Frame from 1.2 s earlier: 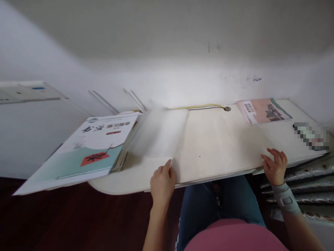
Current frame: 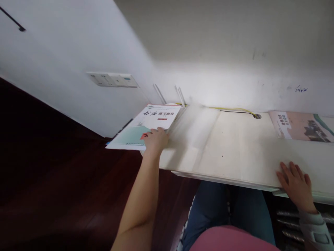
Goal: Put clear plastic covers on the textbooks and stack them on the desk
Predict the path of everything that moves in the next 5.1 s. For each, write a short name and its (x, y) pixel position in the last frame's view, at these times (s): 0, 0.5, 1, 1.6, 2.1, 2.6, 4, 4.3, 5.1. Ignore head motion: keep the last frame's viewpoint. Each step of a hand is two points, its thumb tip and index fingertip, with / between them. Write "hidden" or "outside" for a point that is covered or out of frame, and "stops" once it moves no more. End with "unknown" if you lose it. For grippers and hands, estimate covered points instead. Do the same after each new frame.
white and green calligraphy textbook: (148, 125) (143, 129) (211, 102) (239, 153) (225, 151) (212, 147) (222, 146) (227, 147) (230, 148)
clear plastic book cover: (245, 148) (245, 148) (245, 148) (245, 148) (245, 148) (245, 148) (228, 147) (230, 147) (237, 148)
left hand: (167, 134)/(158, 130) (157, 130)/(156, 128) (191, 131)/(190, 113) (217, 153)/(220, 146) (203, 150)/(204, 142) (191, 149)/(190, 142) (251, 169)/(247, 155) (260, 171)/(256, 158) (266, 173)/(263, 161)
right hand: (279, 174)/(282, 164) (274, 171)/(275, 161) (266, 173)/(266, 163) (267, 172)/(266, 163) (267, 173)/(266, 163) (259, 174)/(258, 163) (252, 168)/(246, 161) (262, 181)/(263, 168) (262, 184)/(266, 167)

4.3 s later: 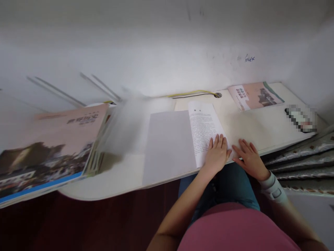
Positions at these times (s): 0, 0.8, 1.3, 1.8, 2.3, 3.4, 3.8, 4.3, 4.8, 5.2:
white and green calligraphy textbook: (191, 139) (194, 139) (195, 138) (195, 138) (194, 138) (196, 136) (197, 136) (198, 136) stops
left hand: (230, 150)/(225, 139) (236, 150)/(231, 139) (237, 152)/(231, 140) (234, 150)/(232, 141) (221, 116)/(222, 109) (231, 156)/(225, 143) unknown
right hand: (233, 157)/(232, 146) (234, 160)/(234, 143) (233, 162)/(235, 143) (234, 159)/(234, 145) (233, 159)/(233, 145) (238, 148)/(238, 137) stops

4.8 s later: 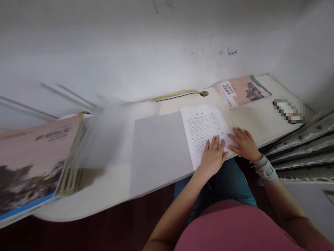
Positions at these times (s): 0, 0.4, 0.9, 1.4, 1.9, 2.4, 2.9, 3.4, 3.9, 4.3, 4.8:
white and green calligraphy textbook: (186, 139) (187, 138) (186, 138) (188, 138) (190, 137) (192, 138) (193, 138) (193, 137) (194, 136) (195, 136) (196, 139)
left hand: (227, 152)/(223, 140) (223, 149)/(213, 136) (223, 151)/(214, 137) (223, 150)/(216, 136) (225, 150)/(218, 136) (227, 148)/(219, 132) (228, 149)/(219, 132) (226, 150)/(217, 135) (228, 148)/(219, 134) (230, 147)/(221, 132) (229, 150)/(222, 132)

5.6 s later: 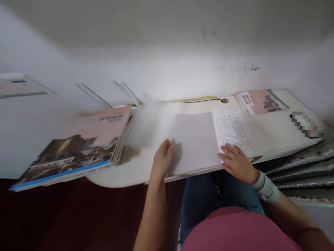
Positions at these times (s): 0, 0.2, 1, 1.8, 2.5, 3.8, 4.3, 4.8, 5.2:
white and green calligraphy textbook: (215, 139) (215, 138) (230, 123) (234, 136) (234, 134) (234, 128) (232, 129) (233, 131) (227, 131)
left hand: (173, 146)/(171, 140) (173, 152)/(170, 149) (239, 121)/(238, 125) (174, 152)/(173, 146) (222, 150)/(214, 139) (239, 143)/(238, 149) (237, 139)/(233, 147) (212, 151)/(213, 144) (197, 149)/(197, 139)
right hand: (224, 164)/(219, 156) (219, 167)/(216, 157) (236, 109)/(222, 118) (252, 134)/(250, 132) (257, 127)/(256, 122) (238, 136)/(233, 124) (248, 137)/(245, 122) (221, 145)/(217, 130) (208, 151)/(205, 141)

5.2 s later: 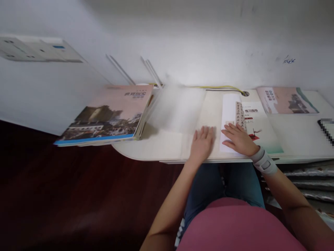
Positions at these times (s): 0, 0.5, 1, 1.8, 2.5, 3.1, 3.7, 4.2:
white and green calligraphy textbook: (246, 125) (244, 126) (241, 126) (238, 127) (237, 127) (235, 127) (235, 128) (232, 128)
left hand: (212, 139)/(212, 128) (201, 135)/(199, 126) (203, 136)/(199, 125) (208, 139)/(207, 133) (238, 143)/(225, 129) (231, 142)/(218, 131) (241, 140)/(225, 128) (235, 142)/(219, 130)
right hand: (223, 142)/(220, 132) (212, 144)/(211, 133) (209, 146)/(209, 135) (210, 162)/(205, 148) (241, 141)/(240, 130) (247, 139)/(248, 129) stops

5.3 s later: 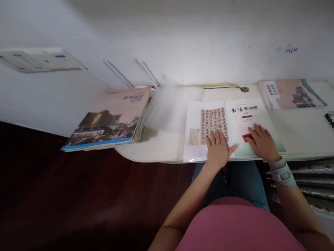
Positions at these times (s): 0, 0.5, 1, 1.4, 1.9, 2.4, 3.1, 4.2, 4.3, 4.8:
white and green calligraphy textbook: (229, 128) (229, 128) (228, 127) (228, 128) (230, 129) (240, 121) (239, 134) (232, 129) stops
clear plastic book cover: (226, 128) (226, 128) (226, 128) (224, 129) (214, 125) (243, 122) (242, 134) (234, 128) stops
left hand: (237, 146)/(221, 132) (239, 135)/(228, 124) (184, 144)/(177, 132) (171, 143)/(172, 149) (203, 123)/(208, 130) (235, 129)/(228, 112) (241, 140)/(234, 127) (204, 105)/(203, 105) (204, 106)/(201, 102) (237, 118)/(228, 110)
right hand: (248, 139)/(249, 128) (248, 139)/(249, 128) (247, 139)/(247, 130) (223, 161)/(224, 143) (224, 157)/(219, 145) (258, 145)/(254, 140) (271, 123)/(271, 123) (257, 108)/(253, 107) (256, 105)/(251, 104) (257, 105)/(254, 98)

